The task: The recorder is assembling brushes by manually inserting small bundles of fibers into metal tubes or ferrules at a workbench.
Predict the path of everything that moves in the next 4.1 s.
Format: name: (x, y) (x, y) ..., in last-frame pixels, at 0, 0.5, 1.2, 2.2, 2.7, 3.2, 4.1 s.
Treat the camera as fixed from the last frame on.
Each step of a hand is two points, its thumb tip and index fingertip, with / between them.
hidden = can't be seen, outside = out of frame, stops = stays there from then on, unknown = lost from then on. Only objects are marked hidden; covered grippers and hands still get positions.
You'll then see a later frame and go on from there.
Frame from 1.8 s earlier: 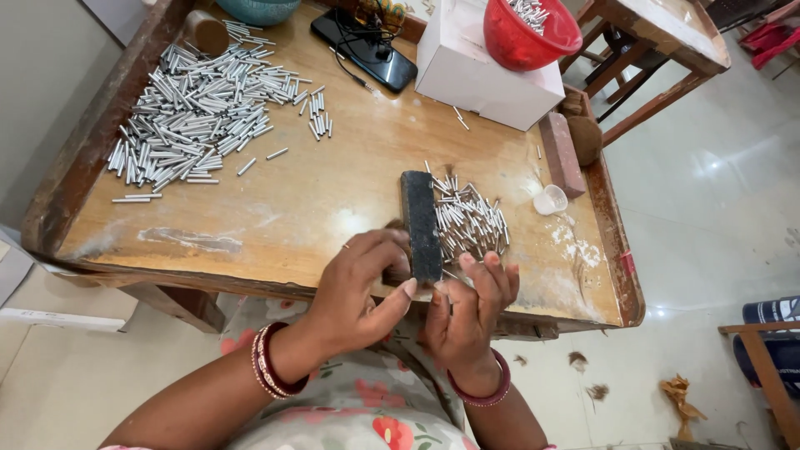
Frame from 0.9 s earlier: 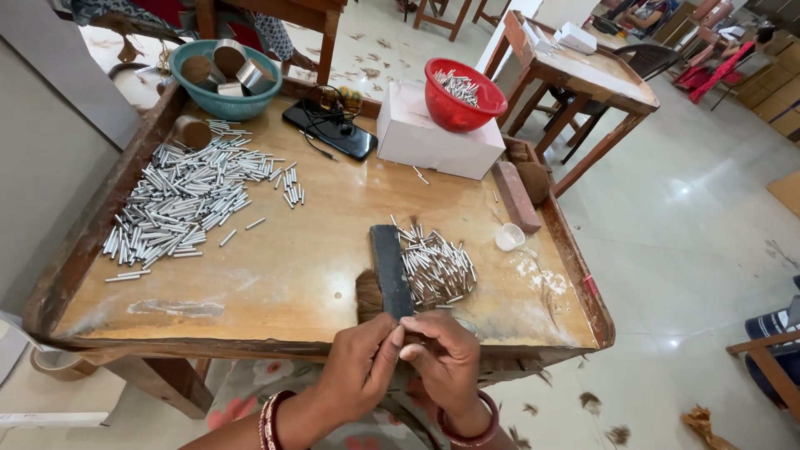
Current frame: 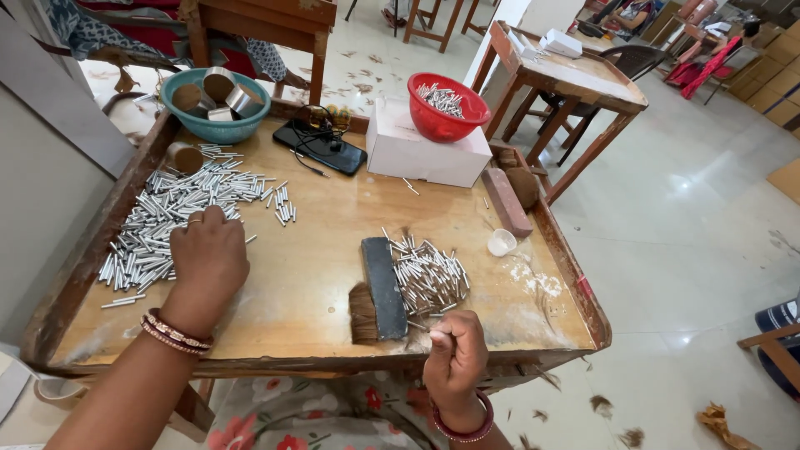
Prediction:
small silver metal tube: (250, 239) hidden hidden (413, 331) (412, 338) (410, 341) (401, 335)
left hand: (230, 248)/(232, 241) (251, 236)/(236, 224) (391, 308)/(387, 305) (399, 326)/(401, 327) (399, 335)/(400, 333) (403, 341)/(405, 344) (395, 342)/(395, 340)
right hand: (439, 328)/(441, 327) (436, 331)/(440, 331) (434, 337)/(436, 335) (427, 334)/(437, 333) (418, 346)/(431, 339) (415, 346)/(423, 343) (405, 350)/(415, 336)

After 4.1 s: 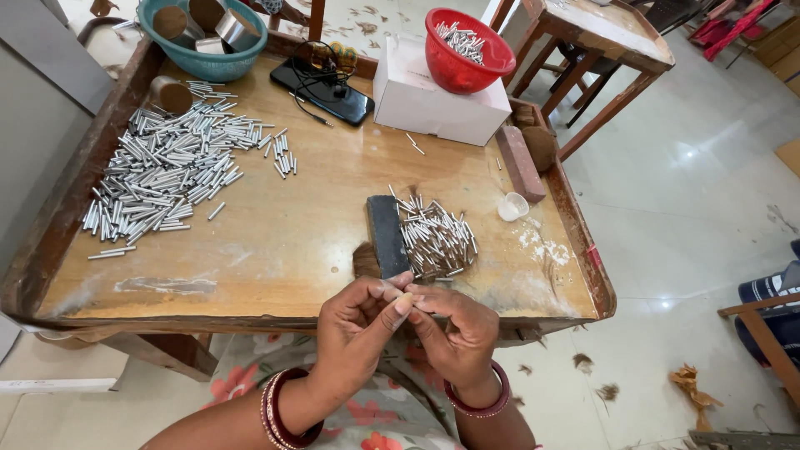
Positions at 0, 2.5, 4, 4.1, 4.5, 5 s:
right hand: (412, 313)/(423, 299) (454, 238)/(466, 228) (452, 242)/(461, 234) (452, 245)/(462, 235) (420, 288)/(428, 273) (393, 296)/(401, 285)

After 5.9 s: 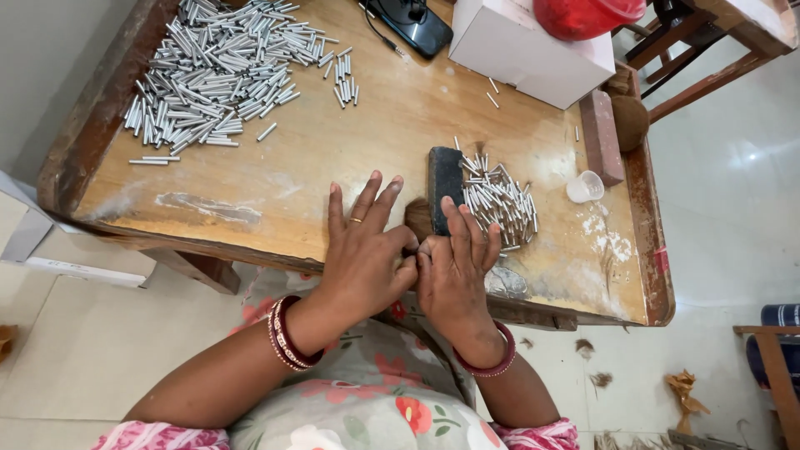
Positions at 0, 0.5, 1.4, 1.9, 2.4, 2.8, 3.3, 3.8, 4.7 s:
small silver metal tube: (266, 131) (266, 131) (394, 210) (476, 261) (484, 276) (485, 284) (487, 287) (481, 288) hidden
small tuft of brown fibers: hidden (464, 283) (490, 284) (482, 279) (493, 283) (487, 289) hidden hidden hidden
left hand: (409, 262)/(405, 248) (456, 277)/(441, 282) (269, 130)/(266, 111) (462, 256)/(461, 252) (466, 264)/(468, 267) (469, 276)/(472, 275) (468, 281)/(470, 281) (468, 286)/(475, 290) (413, 229)/(400, 173)
right hand: (425, 251)/(429, 244) (467, 280)/(474, 275) (498, 287)/(497, 281) (493, 286)/(486, 279) (500, 293)/(500, 283) (483, 293)/(504, 281) (484, 293)/(505, 285) (481, 291)/(492, 290) (440, 265)/(450, 260)

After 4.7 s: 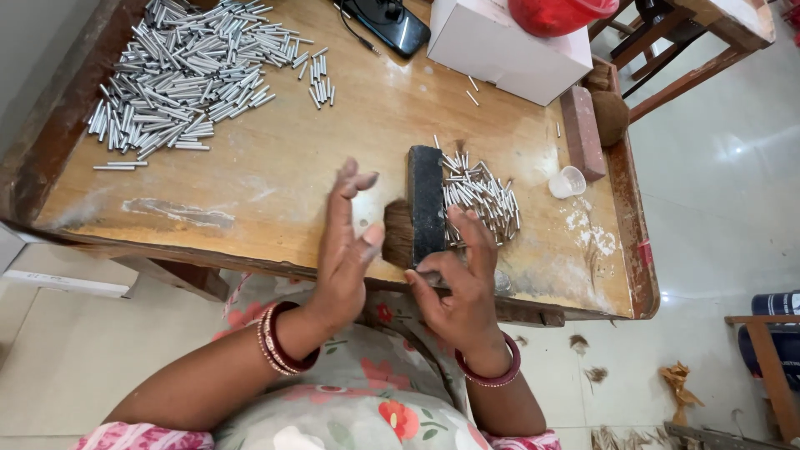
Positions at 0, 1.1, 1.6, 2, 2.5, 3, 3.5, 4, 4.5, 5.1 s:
small silver metal tube: hidden hidden hidden hidden hidden (460, 272) (465, 280) (464, 283) (461, 287) (480, 231)
small tuft of brown fibers: hidden hidden (433, 282) (477, 281) (477, 277) (472, 279) hidden hidden hidden hidden
left hand: (382, 230)/(368, 174) (428, 272)/(415, 269) (429, 286)/(417, 295) (271, 99)/(274, 94) (366, 182)/(392, 165) (445, 260)/(447, 262) (450, 273)/(456, 270) (449, 278)/(451, 277) (448, 286)/(454, 286) (423, 240)/(422, 215)
right hand: (414, 267)/(424, 261) (443, 279)/(452, 270) (437, 286)/(442, 283) (474, 280)/(476, 275) (474, 279)/(475, 275) (486, 288)/(480, 281) (470, 288)/(485, 285) (464, 295)/(485, 287) (459, 295)/(473, 291) (480, 243)/(486, 234)

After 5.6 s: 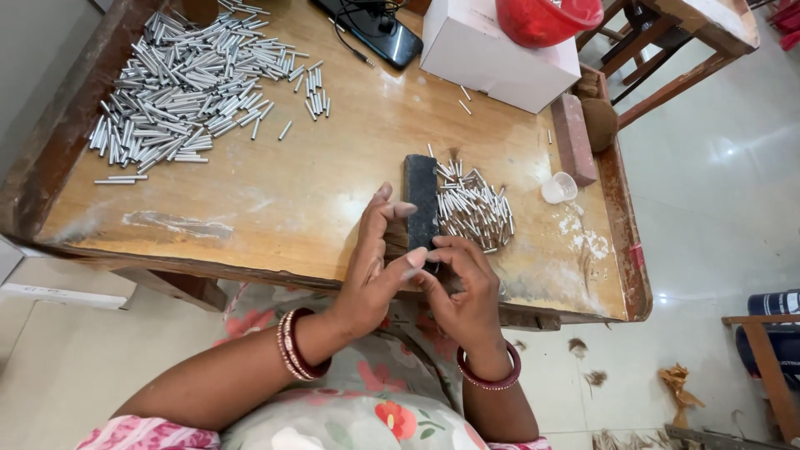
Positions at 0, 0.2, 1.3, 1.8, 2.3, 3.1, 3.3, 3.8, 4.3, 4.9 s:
small silver metal tube: hidden hidden hidden hidden hidden (455, 271) (460, 280) (462, 295) stops
small tuft of brown fibers: hidden hidden hidden (432, 289) (473, 289) (467, 283) (470, 287) (469, 301) hidden hidden
left hand: (420, 263)/(411, 210) (373, 233)/(357, 190) (422, 277)/(412, 274) (427, 291)/(418, 295) (264, 115)/(264, 104) (444, 263)/(448, 264) (445, 268)/(448, 268) (448, 286)/(453, 286) (446, 292)/(449, 290) (442, 295)/(447, 296)
right hand: (419, 274)/(433, 257) (402, 276)/(410, 267) (439, 286)/(445, 280) (432, 293)/(437, 288) (470, 288)/(473, 279) (476, 294)/(473, 287) (481, 297)/(480, 288) (468, 301)/(484, 297) (464, 305)/(484, 298) (463, 295)/(470, 294)

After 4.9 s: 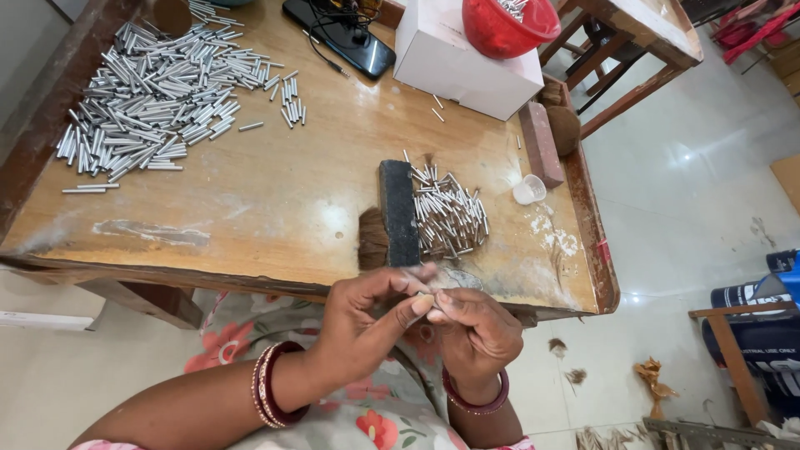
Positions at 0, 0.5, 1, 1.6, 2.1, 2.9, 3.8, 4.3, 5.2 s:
small silver metal tube: (251, 126) (251, 126) (251, 126) (251, 126) (251, 126) (251, 126) (353, 227) (423, 296) (438, 309)
small tuft of brown fibers: hidden hidden hidden (375, 270) (409, 294) (403, 301) (442, 297) (440, 299) hidden
left hand: (418, 298)/(423, 299) (374, 290)/(381, 240) (322, 236)/(305, 188) (369, 280)/(363, 269) (401, 290)/(391, 296) (400, 303)/(388, 312) (360, 217)/(370, 207) (414, 282)/(417, 283) (420, 302)/(422, 303)
right hand: (439, 299)/(446, 298) (407, 281)/(416, 265) (378, 277)/(384, 271) (383, 271)/(386, 266) (413, 294)/(418, 286) (399, 310)/(408, 295) (437, 297)/(438, 292) (448, 307)/(448, 299) (440, 313)/(457, 308)

